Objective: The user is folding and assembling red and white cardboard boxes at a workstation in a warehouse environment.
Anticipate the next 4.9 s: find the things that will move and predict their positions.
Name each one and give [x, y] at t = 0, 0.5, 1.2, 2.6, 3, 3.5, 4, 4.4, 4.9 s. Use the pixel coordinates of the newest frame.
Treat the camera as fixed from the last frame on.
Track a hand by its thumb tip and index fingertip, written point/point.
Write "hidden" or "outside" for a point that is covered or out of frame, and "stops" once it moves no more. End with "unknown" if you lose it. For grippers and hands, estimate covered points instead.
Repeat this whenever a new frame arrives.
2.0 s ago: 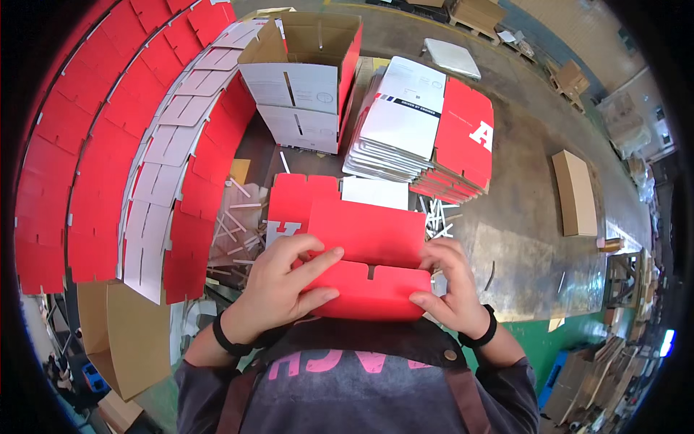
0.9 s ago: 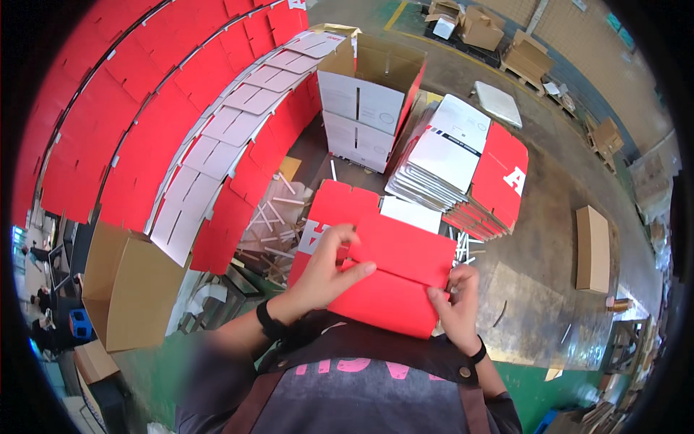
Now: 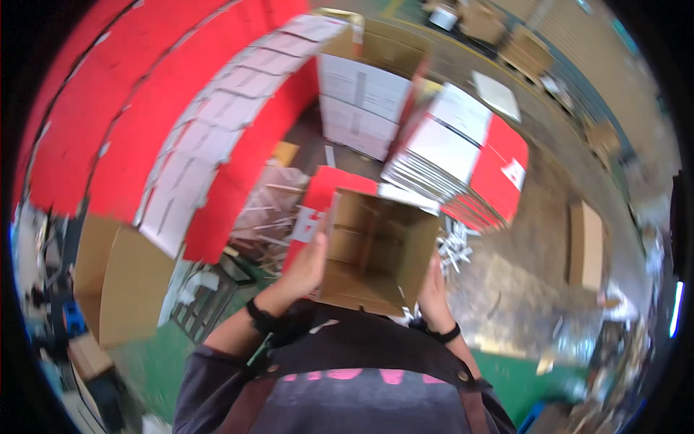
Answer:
red and white cardboard box: [376, 253] [393, 236] [389, 243] [405, 26] [397, 47] [390, 46] stops
red and white cardboard box: [323, 195] [323, 195] [323, 195] [323, 195] [323, 195] [366, 236] [393, 214] [410, 248] [388, 234]
left hand: [324, 236]/[328, 216] [339, 209]/[346, 208] [310, 219]/[320, 201] [344, 53]/[349, 64] [344, 45]/[348, 69] [309, 210]/[311, 210] [255, 161]/[300, 166] [337, 238]/[361, 247] [382, 225]/[372, 217]
right hand: [431, 262]/[430, 246] [444, 278]/[436, 267] [448, 288]/[466, 268] [474, 15]/[480, 11] [461, 44]/[450, 35] [416, 257]/[417, 265] [487, 235]/[514, 223] [463, 282]/[471, 230] [359, 278]/[384, 275]

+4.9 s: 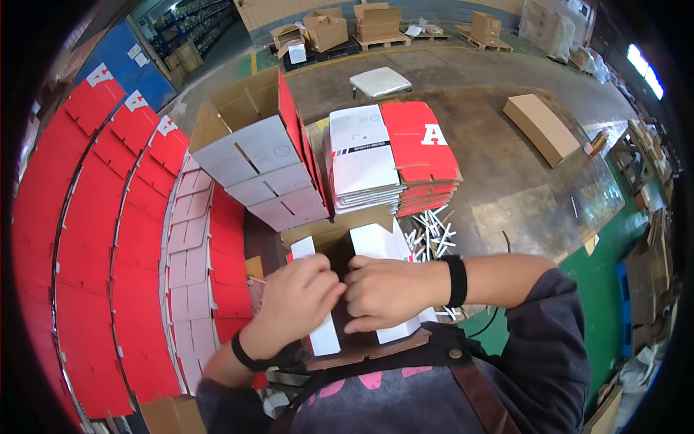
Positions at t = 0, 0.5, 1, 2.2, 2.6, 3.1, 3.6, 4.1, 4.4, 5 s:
red and white cardboard box: [352, 282] [362, 292] [373, 287] [337, 291] [326, 306] [323, 294] [355, 282] [363, 285] [346, 243] [359, 293]
left hand: [341, 282]/[329, 282] [292, 300]/[273, 285] [322, 370]/[349, 321] [378, 334]/[397, 317] [390, 332]/[399, 321] [341, 354]/[334, 337] [335, 338]/[326, 310] [332, 290]/[328, 272] [320, 329]/[285, 279] [319, 345]/[303, 303]
right hand: [356, 329]/[376, 312] [431, 248]/[433, 241] [422, 299]/[412, 266] [340, 247]/[326, 219] [361, 287]/[331, 261] [415, 319]/[397, 296] [398, 298]/[391, 286] [397, 271]/[408, 266] [443, 261]/[411, 244] [420, 277]/[408, 248]

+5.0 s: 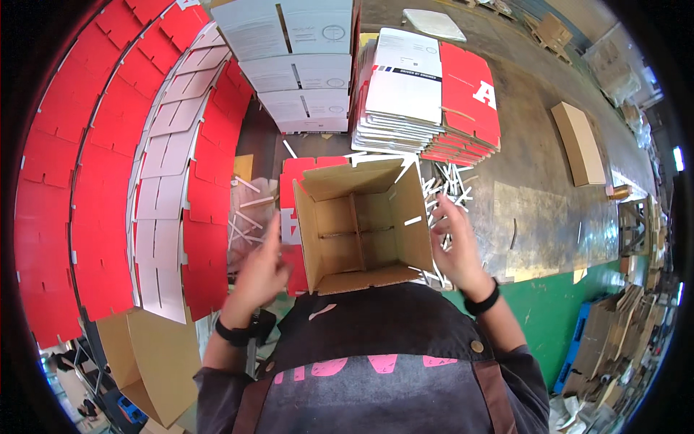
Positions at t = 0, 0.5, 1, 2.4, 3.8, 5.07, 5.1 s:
red and white cardboard box: [363, 228] [361, 228] [388, 183] outside stops
red and white cardboard box: [293, 201] [293, 201] [293, 201] [353, 204] [367, 222] [358, 215] [358, 214]
left hand: [298, 275]/[292, 221] [295, 246]/[303, 238] [262, 246]/[265, 221] [295, 224]/[284, 216] [353, 220]/[327, 218] [356, 266]/[352, 245] [357, 265]/[350, 245]
right hand: [437, 233]/[438, 197] [403, 280]/[391, 274] [470, 251]/[465, 236] [431, 224]/[422, 211] [375, 290]/[397, 275] [382, 285]/[390, 245] [375, 285]/[383, 245]

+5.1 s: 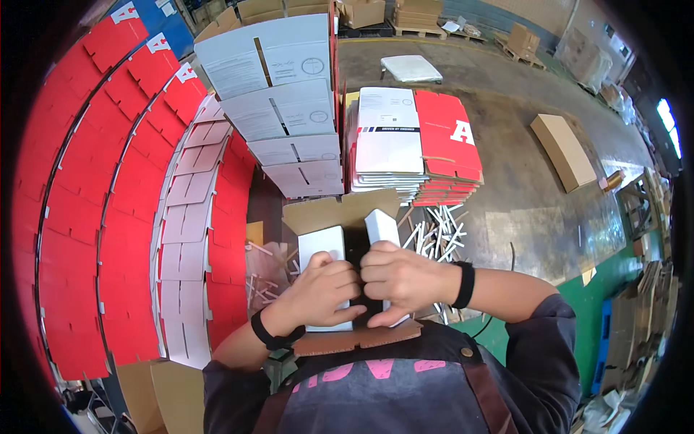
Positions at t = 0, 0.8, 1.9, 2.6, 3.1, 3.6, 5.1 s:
red and white cardboard box: [352, 269] [344, 243] [365, 252] [349, 225] [360, 253] [372, 243] [358, 264]
left hand: [361, 311]/[354, 295] [395, 286]/[401, 269] [351, 276]/[336, 261] [341, 301]/[303, 242] [335, 277]/[315, 250] [328, 262]/[325, 257] [321, 263]/[312, 243]
right hand: [377, 325]/[380, 291] [357, 250]/[332, 218] [423, 256]/[408, 242] [410, 243]/[397, 229] [411, 239]/[399, 227] [416, 231]/[400, 224] [430, 260]/[424, 228]

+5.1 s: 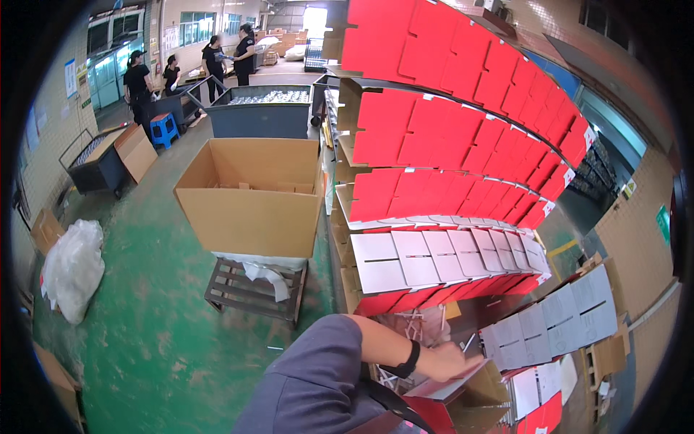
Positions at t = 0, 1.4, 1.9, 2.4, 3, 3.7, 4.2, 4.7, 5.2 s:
red and white cardboard box: [461, 399] [586, 433] [666, 263] [610, 274] [608, 268] stops
bundle of flat red and white box blanks: [536, 397] [536, 397] [536, 397] [536, 397] [536, 397] [543, 409] [537, 420] [498, 396] [465, 390]
left hand: [451, 371]/[466, 361] [563, 408]/[572, 397] [604, 243]/[591, 240] [585, 232]/[579, 244] [525, 374]/[520, 359] [539, 381]/[528, 386] [486, 409]/[505, 384] [438, 375]/[476, 351] [456, 348]/[467, 345]

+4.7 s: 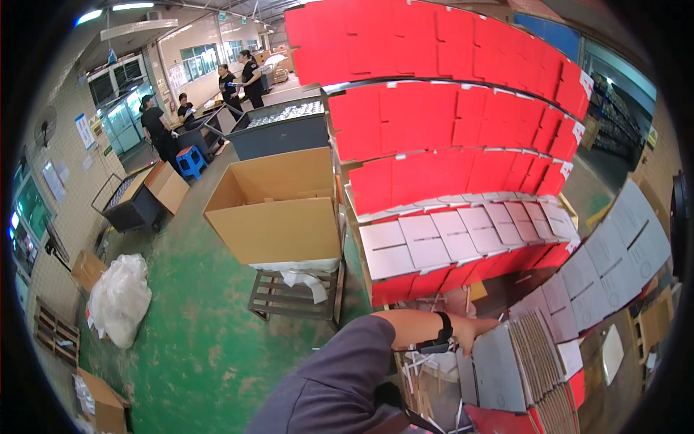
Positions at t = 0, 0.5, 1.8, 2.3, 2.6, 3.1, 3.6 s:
bundle of flat red and white box blanks: [520, 380] [490, 375] [479, 380] [479, 380] [479, 380] [479, 380] hidden
bundle of flat red and white box blanks: [573, 369] [573, 369] [573, 369] [562, 385] [577, 385] hidden [519, 395]
left hand: [462, 360]/[501, 331] [481, 330]/[491, 325] [463, 414]/[483, 395] [447, 412]/[470, 392] [448, 409]/[471, 389] [456, 409]/[478, 391] [502, 313]/[501, 322]
right hand: [484, 400]/[499, 382] [466, 351]/[475, 342] [568, 402]/[556, 406] [552, 409]/[543, 423] [558, 405]/[555, 405] unknown

